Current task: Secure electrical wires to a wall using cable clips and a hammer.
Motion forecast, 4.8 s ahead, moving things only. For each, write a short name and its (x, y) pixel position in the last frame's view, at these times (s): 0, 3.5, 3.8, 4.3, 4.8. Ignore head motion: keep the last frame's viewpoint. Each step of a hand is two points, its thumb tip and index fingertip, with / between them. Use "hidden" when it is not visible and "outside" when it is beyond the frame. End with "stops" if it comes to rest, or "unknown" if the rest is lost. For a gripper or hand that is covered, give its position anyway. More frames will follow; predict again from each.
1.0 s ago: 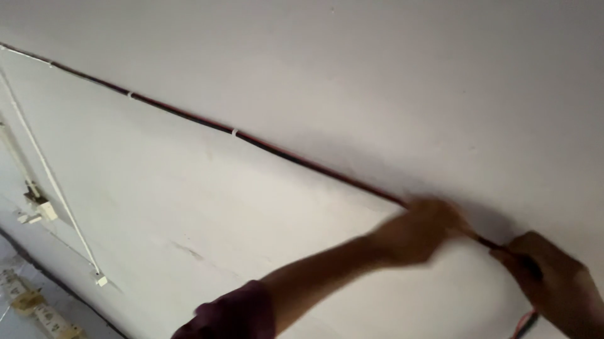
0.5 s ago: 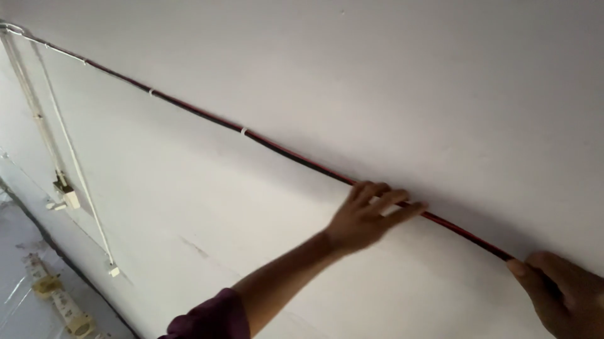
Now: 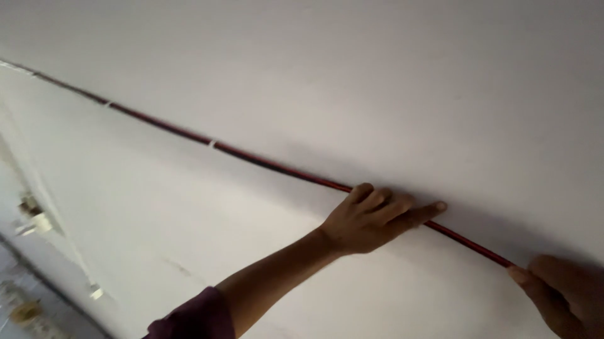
black and red wire bundle: (434, 226) (391, 208) (390, 211) (402, 211) (408, 213)
white cable clip: hidden outside (327, 282) (380, 204) (390, 206)
left hand: (414, 217)/(442, 207) outside (320, 285)/(328, 274) (379, 221)/(380, 213) (385, 218)/(385, 215)
right hand: (519, 254)/(537, 269) (512, 274)/(530, 274) (521, 281)/(541, 279) (521, 273)/(540, 273) (524, 273)/(545, 280)

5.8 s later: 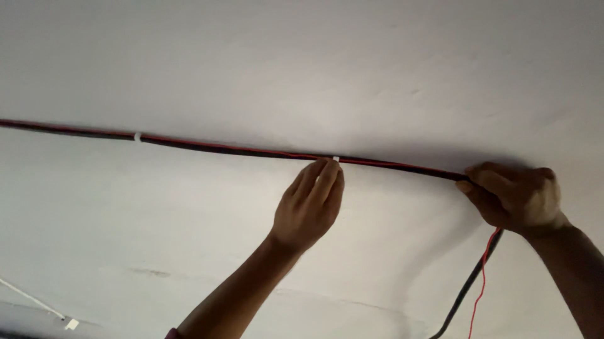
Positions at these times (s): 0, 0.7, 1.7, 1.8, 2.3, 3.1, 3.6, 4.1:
black and red wire bundle: (359, 162) (356, 164) (362, 163) (363, 163) (361, 158) (366, 160) (367, 161) (375, 161)
left hand: (336, 169)/(335, 167) (337, 166)/(333, 167) (340, 168)/(341, 159) (339, 169)/(342, 159) (333, 168)/(340, 153) (345, 166)/(341, 152) (323, 166)/(332, 169) (315, 160)/(328, 161)
right hand: (460, 182)/(473, 178) (460, 184)/(475, 183) (462, 183)/(469, 173) (462, 182)/(469, 172) (462, 179)/(469, 169) (466, 172)/(470, 163) (463, 172)/(469, 162) (467, 167)/(472, 159)

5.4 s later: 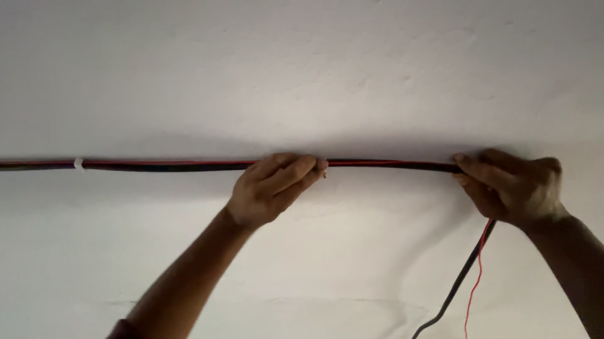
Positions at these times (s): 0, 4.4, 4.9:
white cable clip: (326, 167) (313, 153) (314, 153)
left hand: (323, 169)/(321, 163) (327, 153)/(304, 152) (329, 155)/(309, 154)

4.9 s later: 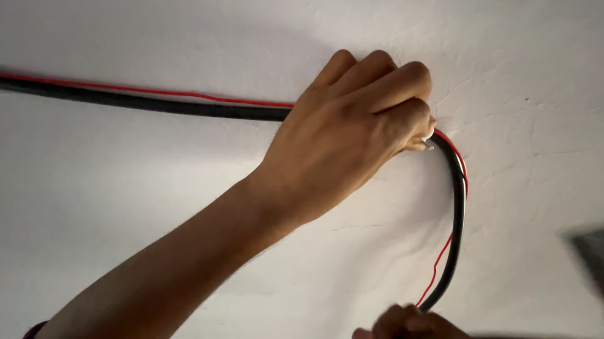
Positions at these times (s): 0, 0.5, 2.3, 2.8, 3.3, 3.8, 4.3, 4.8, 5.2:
black and red wire bundle: (449, 151) (281, 117) (441, 150) (441, 148) (460, 143) (453, 140) (452, 139) (446, 138) (452, 140)
red-headed hammer: hidden (474, 231) outside (590, 267) (544, 245) (512, 230) (514, 277) (533, 194) outside
left hand: (432, 143)/(410, 139) (423, 134)/(405, 135) (368, 112)/(403, 100) (390, 107)/(414, 96) (392, 116)/(394, 137) (410, 125)/(393, 137) (404, 118)/(395, 128) (409, 121)/(392, 131) (406, 126)/(399, 129)

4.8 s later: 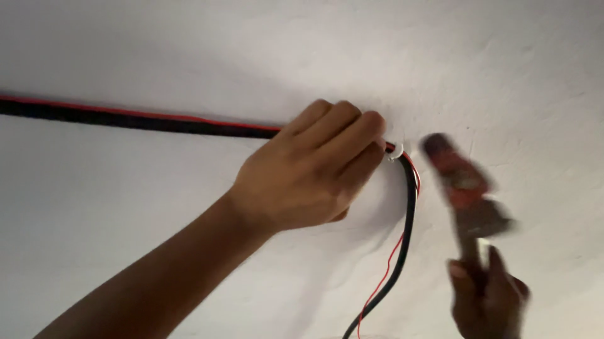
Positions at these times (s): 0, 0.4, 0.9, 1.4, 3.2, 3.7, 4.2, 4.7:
black and red wire bundle: (407, 163) (411, 166) (418, 168) (408, 175) (387, 173) (378, 170) (355, 160) (334, 150)
red-headed hammer: (467, 212) (520, 241) (467, 264) (499, 231) hidden hidden hidden hidden
left hand: (377, 143)/(360, 150) (374, 147)/(367, 149) (372, 150)/(376, 148) (374, 152)/(371, 150) (357, 158)/(378, 144) (362, 147)/(377, 137) (340, 142)/(348, 136) (328, 131)/(360, 124)
right hand: (446, 262)/(474, 246) (443, 265)/(463, 245) (442, 272)/(452, 265) (437, 278)/(445, 269) unknown

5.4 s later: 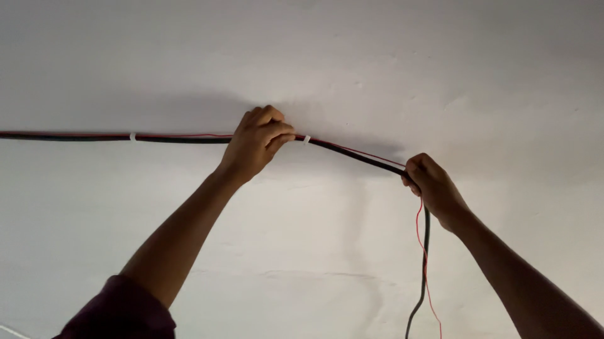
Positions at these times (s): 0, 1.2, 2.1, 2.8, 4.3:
black and red wire bundle: (326, 145) (311, 153) (309, 182) (315, 185) (286, 190)
left hand: (294, 136)/(291, 133) (283, 158)/(281, 150) (280, 180)/(276, 170) (259, 182)/(266, 175) (396, 157)/(405, 148)
right hand: (409, 165)/(409, 176) (400, 148)/(417, 161) (417, 181)/(428, 192) (426, 199)/(444, 192) (491, 239)/(491, 238)

